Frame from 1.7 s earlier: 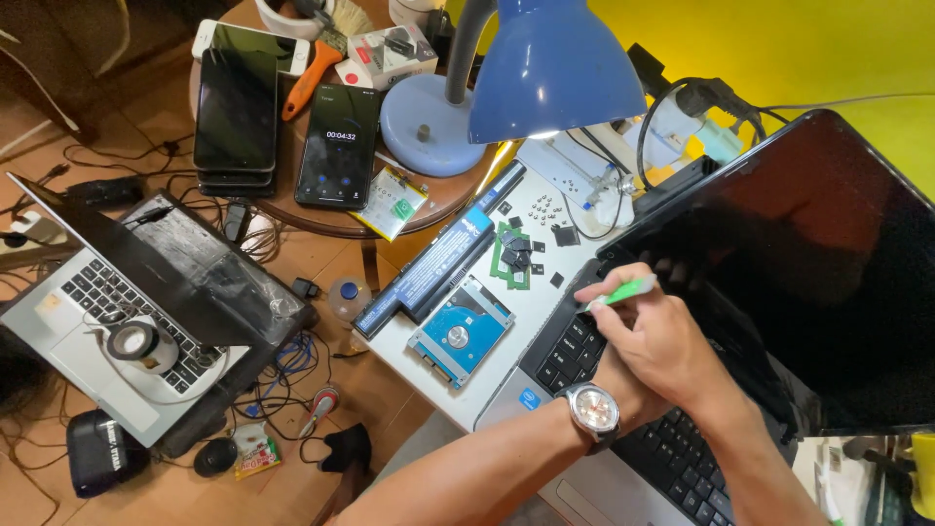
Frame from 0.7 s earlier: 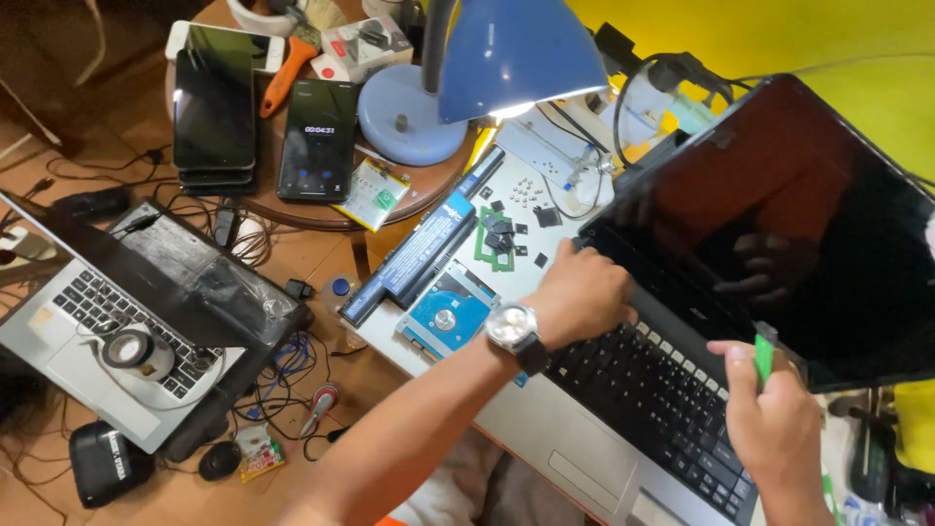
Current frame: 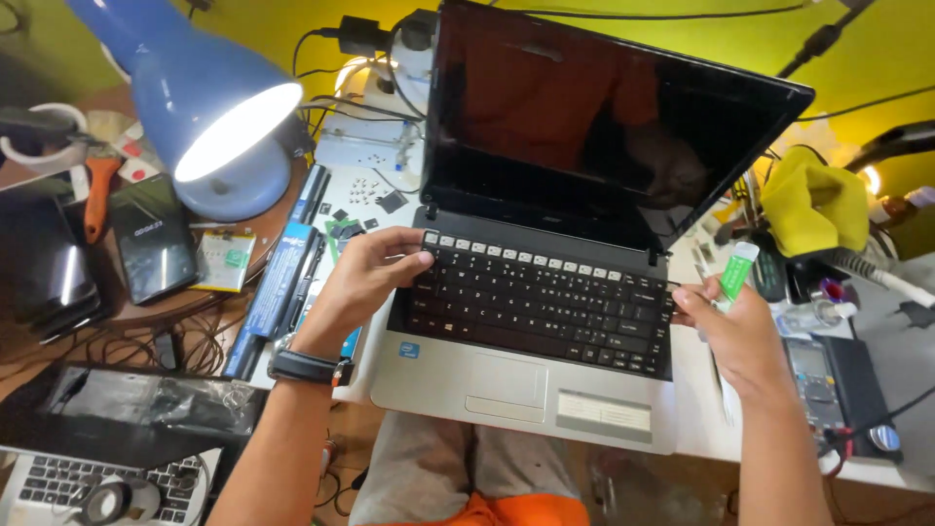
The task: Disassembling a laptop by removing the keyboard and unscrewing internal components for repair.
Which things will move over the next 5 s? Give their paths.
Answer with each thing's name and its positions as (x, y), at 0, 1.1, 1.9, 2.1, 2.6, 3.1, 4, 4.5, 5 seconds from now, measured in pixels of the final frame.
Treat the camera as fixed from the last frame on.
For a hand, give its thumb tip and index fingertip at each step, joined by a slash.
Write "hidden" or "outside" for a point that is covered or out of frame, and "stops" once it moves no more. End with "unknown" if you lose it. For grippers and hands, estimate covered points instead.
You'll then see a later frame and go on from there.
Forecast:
black laptop keyboard: (538, 304) (552, 307) (559, 336) (551, 336) (558, 281) (555, 281) (552, 280) (552, 284) (548, 277)
green flat pry tool: (736, 273) (753, 294) (792, 380) (771, 374) (737, 326) (732, 311) (732, 303) (737, 302) (717, 293)
left hand: (430, 256)/(430, 240) (436, 252)/(432, 238) (421, 318)/(427, 309) (415, 319)/(424, 308) (409, 270)/(431, 251) (418, 262)/(442, 241) stops
right hand: (685, 293)/(710, 301) (694, 295)/(726, 325) (722, 365)/(729, 379) (702, 357)/(712, 371) (693, 328)/(712, 350) (689, 316)/(711, 334) (685, 311)/(709, 328) (688, 308)/(713, 329) (669, 297)/(688, 313)

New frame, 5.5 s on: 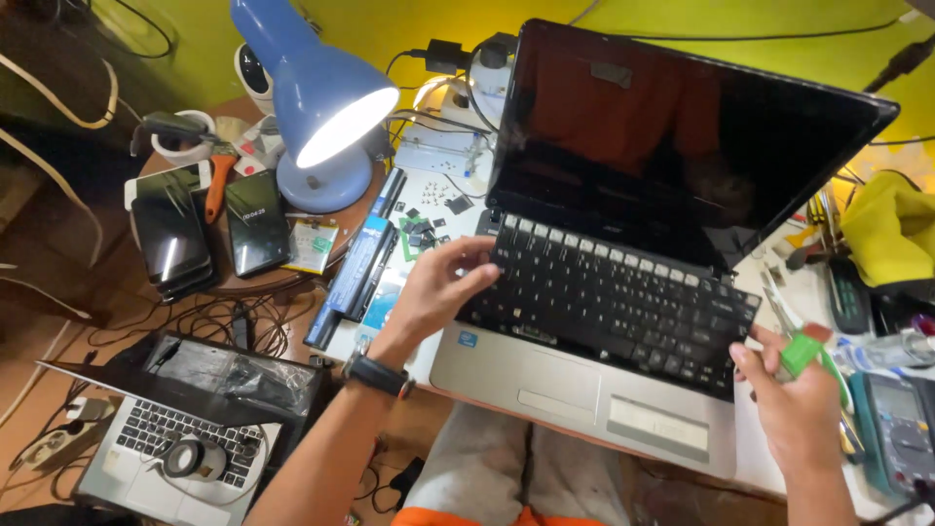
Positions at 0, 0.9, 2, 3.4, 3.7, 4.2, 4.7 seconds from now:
black laptop keyboard: (614, 302) (597, 387) (576, 398) (598, 394) stops
green flat pry tool: (802, 351) (813, 455) (746, 480) (757, 336) (755, 336) (746, 341) (747, 347)
left hand: (497, 269)/(499, 245) (466, 329)/(477, 332) (463, 361)/(466, 359) (572, 349)/(575, 324) (573, 341)/(572, 334) (579, 363)/(599, 345) (588, 350)/(587, 320)
right hand: (740, 353)/(766, 379) (726, 476)/(764, 472) (722, 489)/(694, 428) (755, 353)/(769, 338) (752, 354)/(767, 344) (767, 356)/(777, 352) (765, 356)/(775, 352)

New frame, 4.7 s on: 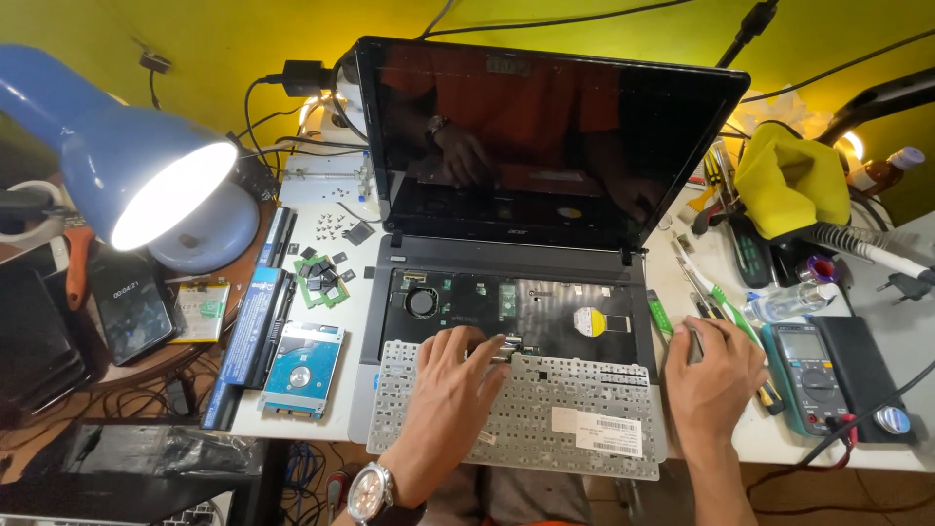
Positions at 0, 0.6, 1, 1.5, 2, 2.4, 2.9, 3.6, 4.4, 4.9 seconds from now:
black laptop keyboard: (519, 409) (516, 412) (510, 412) (502, 399) (507, 411) (512, 413) (504, 408) (505, 408) (515, 418) (520, 423)
green flat pry tool: (660, 319) (660, 319) (660, 319) (660, 319) (660, 319) (664, 305) (536, 368) (539, 378) (625, 346) (667, 341)
left hand: (504, 369)/(499, 337) (496, 375)/(505, 356) (494, 377)/(507, 353) (495, 389)/(501, 347) (510, 393)/(506, 352) (521, 393)/(509, 361) (515, 393)/(511, 365) (504, 389)/(507, 363) (513, 386)/(510, 362) (508, 381)/(504, 343)
right hand: (682, 330)/(690, 323) (682, 331)/(689, 322) (715, 340)/(709, 324) (721, 371)/(726, 359) (696, 363)/(702, 342) (679, 327)/(679, 321) (529, 376)/(528, 359) (535, 389)/(532, 376) (608, 340)/(614, 317) (644, 353)/(657, 322)

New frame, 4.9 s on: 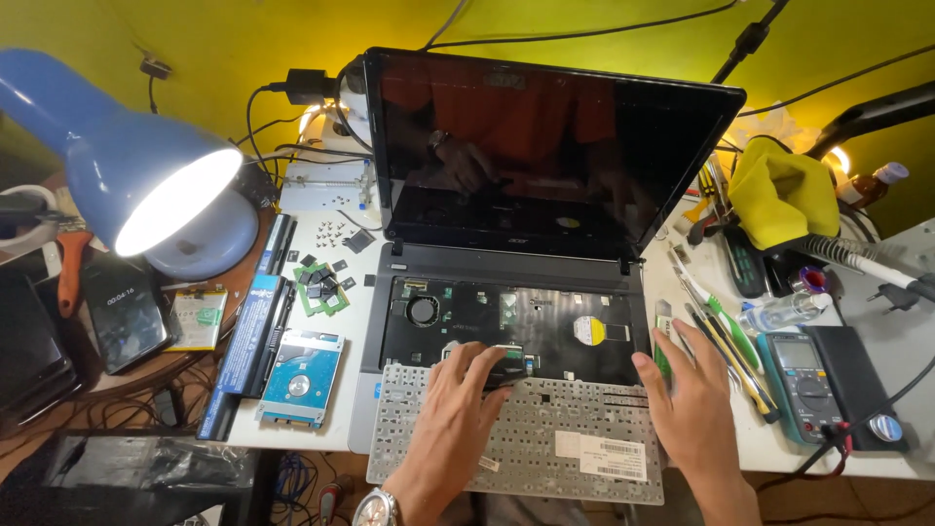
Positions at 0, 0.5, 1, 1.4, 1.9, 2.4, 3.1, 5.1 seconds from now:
black laptop keyboard: (519, 434) (516, 434) (507, 414) (555, 390) (445, 360) (319, 417) (587, 365) hidden
left hand: (506, 391)/(502, 352) (521, 491)/(517, 385) (416, 454)/(403, 372) (386, 322)/(393, 325) (267, 380)/(280, 347) (96, 506)/(129, 453) (481, 325)/(482, 295) (855, 452)/(838, 435)
right hand: (641, 363)/(653, 331) (541, 502)/(548, 398) (577, 491)/(559, 386) (838, 331)/(666, 377) (573, 347)/(598, 389) (433, 394)/(461, 324) (740, 431)/(760, 410) unknown

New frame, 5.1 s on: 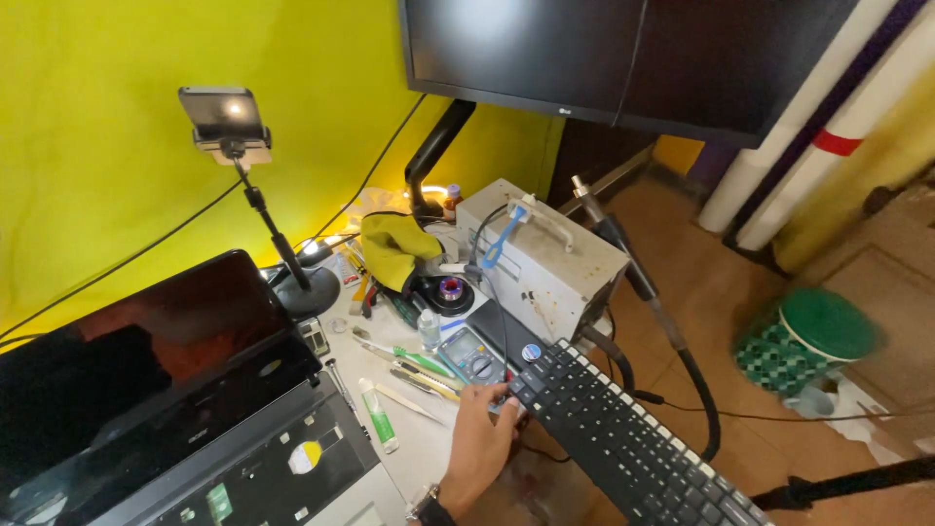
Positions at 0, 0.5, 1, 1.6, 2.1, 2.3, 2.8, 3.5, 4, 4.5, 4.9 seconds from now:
black laptop keyboard: hidden hidden (575, 418) (512, 363) (513, 356) stops
slim silver screwdriver: (342, 387) (342, 387) (342, 387) (342, 387) hidden hidden hidden hidden (335, 372) (343, 362) (316, 390)
black power cord: (505, 351) (504, 357) (465, 374) (488, 358) (463, 363) stops
left hand: (512, 398)/(510, 389) (506, 413)/(502, 396) (457, 400)/(457, 389) (480, 406)/(472, 379) (438, 457)/(446, 445) (313, 519)/(331, 502) outside (268, 519)/(277, 501) (261, 519)/(270, 500) outside/(258, 509) outside/(189, 525)

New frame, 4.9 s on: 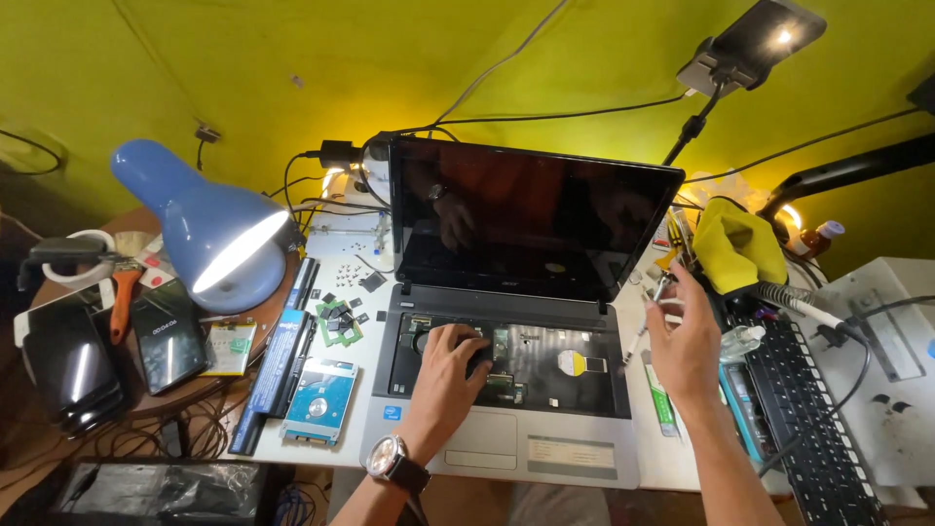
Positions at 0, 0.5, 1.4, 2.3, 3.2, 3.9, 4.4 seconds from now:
slim silver screwdriver: (646, 321) (539, 311) (529, 308) (530, 313) (541, 300) stops
left hand: (489, 362)/(484, 341) (527, 357)/(524, 335) (525, 357)/(519, 335) (526, 356)/(520, 335) (539, 314)/(551, 295) (546, 312)/(548, 305) (542, 317)/(546, 312)
right hand: (651, 306)/(673, 265) (551, 306)/(567, 276) (523, 307)/(543, 274) (532, 312)/(559, 277) (528, 311)/(549, 270) (531, 310)/(546, 270) (536, 311)/(545, 273)

